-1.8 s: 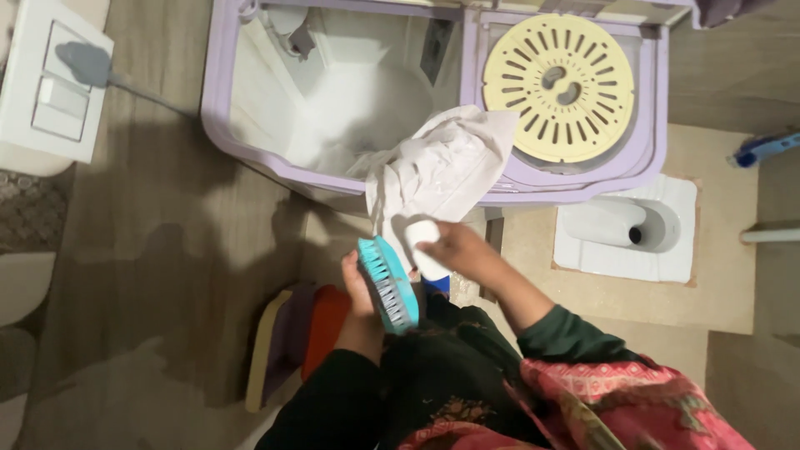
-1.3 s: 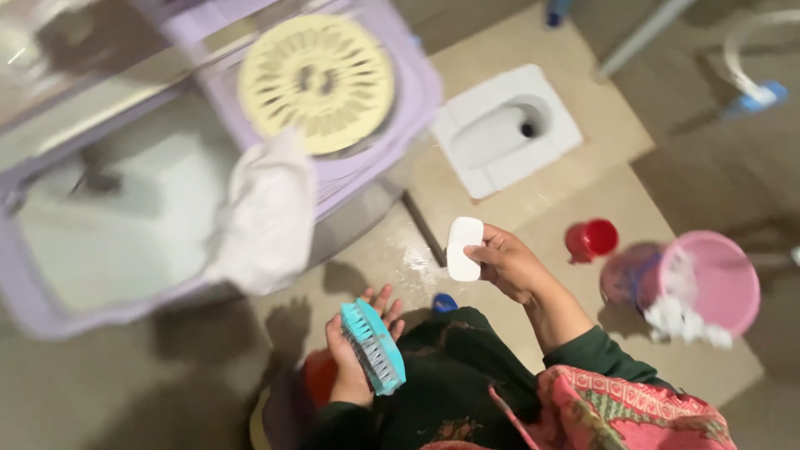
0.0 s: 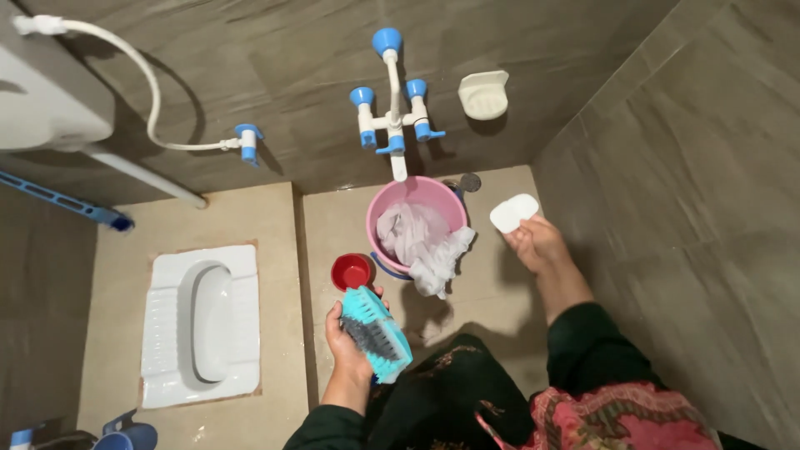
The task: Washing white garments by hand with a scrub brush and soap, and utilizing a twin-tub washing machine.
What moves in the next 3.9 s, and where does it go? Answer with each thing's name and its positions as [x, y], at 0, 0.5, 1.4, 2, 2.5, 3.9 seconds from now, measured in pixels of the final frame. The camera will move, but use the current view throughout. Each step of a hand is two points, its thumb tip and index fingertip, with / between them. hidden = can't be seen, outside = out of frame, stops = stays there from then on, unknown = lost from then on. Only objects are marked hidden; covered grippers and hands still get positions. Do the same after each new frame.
teal scrub brush: [375, 334] [425, 294] [387, 423] outside outside outside
white soap bar: [514, 212] [500, 124] hidden hidden hidden hidden
left hand: [337, 303]/[368, 286] [382, 281]/[402, 264] [330, 448]/[346, 412] outside outside outside
right hand: [521, 220]/[512, 206] [504, 121]/[499, 118] [370, 380]/[365, 407] outside outside outside

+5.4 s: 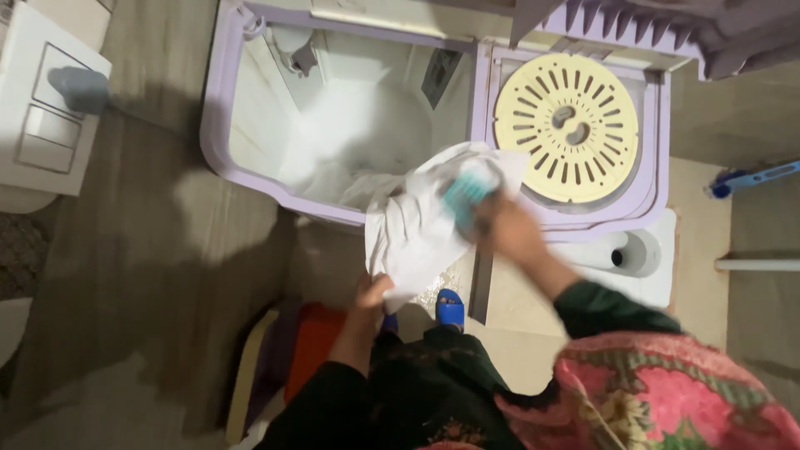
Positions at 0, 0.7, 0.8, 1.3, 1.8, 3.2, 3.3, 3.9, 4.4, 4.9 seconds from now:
teal scrub brush: [470, 198] [488, 221] [491, 241] [423, 286] [431, 262] [395, 280] [441, 240] [436, 250] [479, 213] [476, 209]
white garment: [422, 222] [424, 224] [427, 224] [441, 210] [446, 206] [445, 203] [432, 202] [432, 209] [404, 228] [408, 217]
left hand: [390, 278]/[397, 275] [385, 279]/[407, 256] [384, 278]/[410, 254] [385, 256]/[422, 253] [426, 306]/[423, 259] [398, 278]/[416, 253] [366, 262]/[405, 248] [358, 258]/[402, 249] [306, 266]/[368, 241] [396, 266]/[408, 264]
right hand: [471, 219]/[476, 179] [479, 258]/[474, 216] [478, 258]/[487, 214] [428, 321]/[416, 276] [423, 304]/[416, 259] [411, 313]/[385, 293] [436, 281]/[415, 251] [438, 276]/[426, 241] [476, 243]/[475, 197] [469, 237]/[473, 189]

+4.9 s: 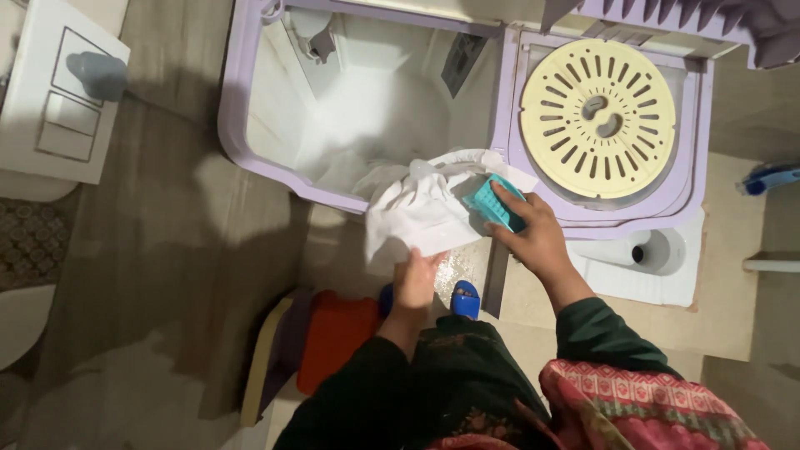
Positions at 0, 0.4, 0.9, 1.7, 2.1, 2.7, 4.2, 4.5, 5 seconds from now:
teal scrub brush: [498, 204] [492, 194] [403, 237] [411, 225] [400, 228] [418, 226] [492, 237] [497, 251] [401, 222]
white garment: [425, 210] [419, 206] [425, 199] [371, 212] [397, 192] [376, 208] [384, 222] [385, 219] [357, 220]
left hand: [411, 259]/[423, 257] [376, 245]/[405, 226] [374, 244]/[408, 222] [366, 232]/[397, 206] [390, 233]/[413, 214] [344, 220]/[395, 200] [363, 266]/[382, 233] [353, 226]/[388, 203] [374, 238]/[404, 209]
right hand: [490, 232]/[494, 183] [488, 228]/[490, 173] [402, 265]/[385, 225] [407, 255]/[397, 211] [404, 258]/[396, 218] [407, 254]/[403, 210] [522, 229]/[484, 213] [526, 241]/[484, 226] [395, 256]/[400, 204]

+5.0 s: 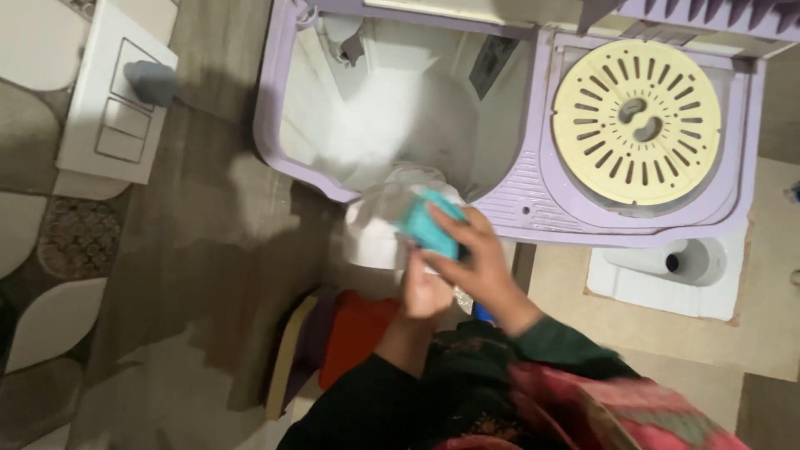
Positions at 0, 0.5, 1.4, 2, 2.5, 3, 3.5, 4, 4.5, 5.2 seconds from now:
teal scrub brush: [432, 225] [441, 243] [419, 236] [440, 246] [515, 261] [486, 259] [423, 257] [451, 240] [463, 216] [508, 267]
white garment: [388, 222] [392, 215] [385, 206] [391, 224] [377, 220] [374, 217] [373, 214] [389, 222] [395, 226] [404, 222]
left hand: [404, 240]/[434, 212] [368, 231]/[413, 202] [377, 230]/[423, 214] [362, 231]/[399, 198] [317, 233]/[358, 199] [383, 236]/[388, 219] [366, 237]/[411, 214] [404, 243]/[431, 219] [427, 257]/[454, 247] [364, 229]/[388, 206]
right hand: [425, 259]/[431, 207] [438, 274]/[431, 226] [414, 262]/[412, 205] [432, 260]/[438, 210] [514, 259]/[519, 221] [485, 255]/[487, 218] [411, 283]/[417, 223] [449, 256]/[451, 231] [459, 233]/[469, 184] [504, 273]/[510, 222]

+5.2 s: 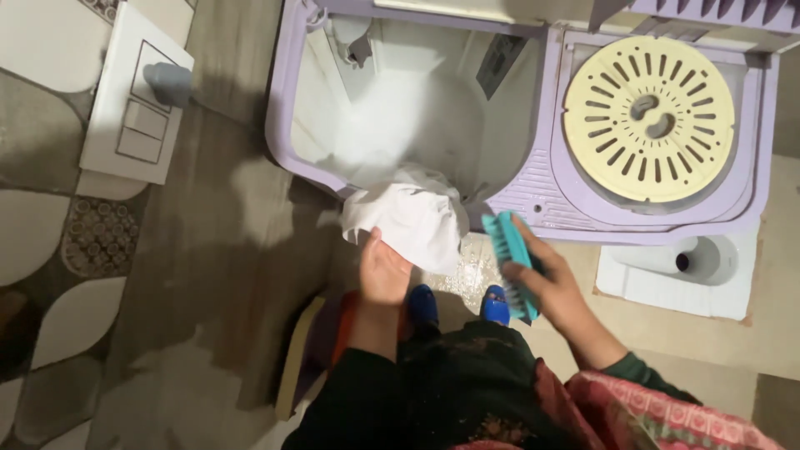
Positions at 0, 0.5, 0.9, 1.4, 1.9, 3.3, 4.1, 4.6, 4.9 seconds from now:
teal scrub brush: [512, 264] [438, 233] [439, 196] [422, 256] [447, 213] [479, 272] [441, 204] [434, 254] [429, 257]
white garment: [408, 221] [385, 216] [402, 231] [426, 204] [412, 224] [419, 226] [415, 223] [458, 214] [455, 215]
left hand: [368, 228]/[391, 205] [377, 220]/[406, 203] [402, 249]/[431, 225] [388, 229]/[423, 210] [417, 243]/[439, 220] [374, 234]/[414, 209] [410, 241]/[431, 213] [412, 236]/[446, 223] [405, 239]/[441, 228]
right hand: [509, 270]/[513, 219] [436, 249]/[444, 199] [433, 221]/[439, 174] [416, 285]/[416, 224] [444, 232]/[450, 185] [505, 265]/[462, 259] [423, 242]/[430, 190] [430, 276]/[435, 216] [424, 276]/[427, 219]

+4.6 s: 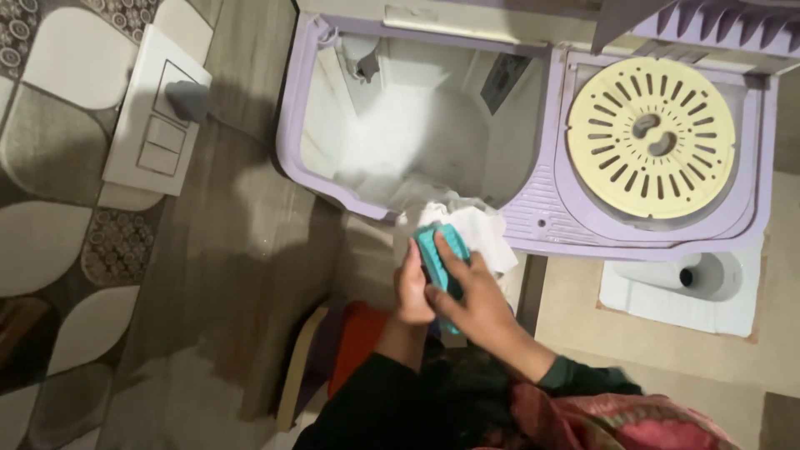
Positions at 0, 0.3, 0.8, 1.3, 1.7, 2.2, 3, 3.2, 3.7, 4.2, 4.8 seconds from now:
teal scrub brush: [441, 266] [437, 270] [473, 227] [467, 248] [479, 321] [534, 307] [498, 265] [480, 261] [465, 254] [466, 258] [544, 297]
white garment: [465, 228] [461, 228] [435, 240] [429, 227] [449, 236] [442, 232] [432, 245] [434, 227] [413, 238] [410, 243] [427, 238]
left hand: [419, 248]/[452, 236] [412, 251]/[447, 241] [432, 260]/[455, 243] [433, 255]/[459, 251] [384, 242]/[415, 222] [416, 252]/[416, 240] [462, 288]/[465, 265] [445, 275]/[448, 252] [450, 279]/[455, 261] [450, 290]/[452, 272] [398, 274]/[404, 241]
right hand: [437, 288]/[443, 229] [431, 288]/[435, 232] [467, 232]/[484, 191] [453, 273]/[469, 211] [477, 345]/[474, 288] [535, 322]/[526, 263] [488, 296]/[504, 240] [477, 295]/[483, 253] [462, 288]/[462, 246] [462, 292]/[461, 248] [532, 311]/[543, 266]

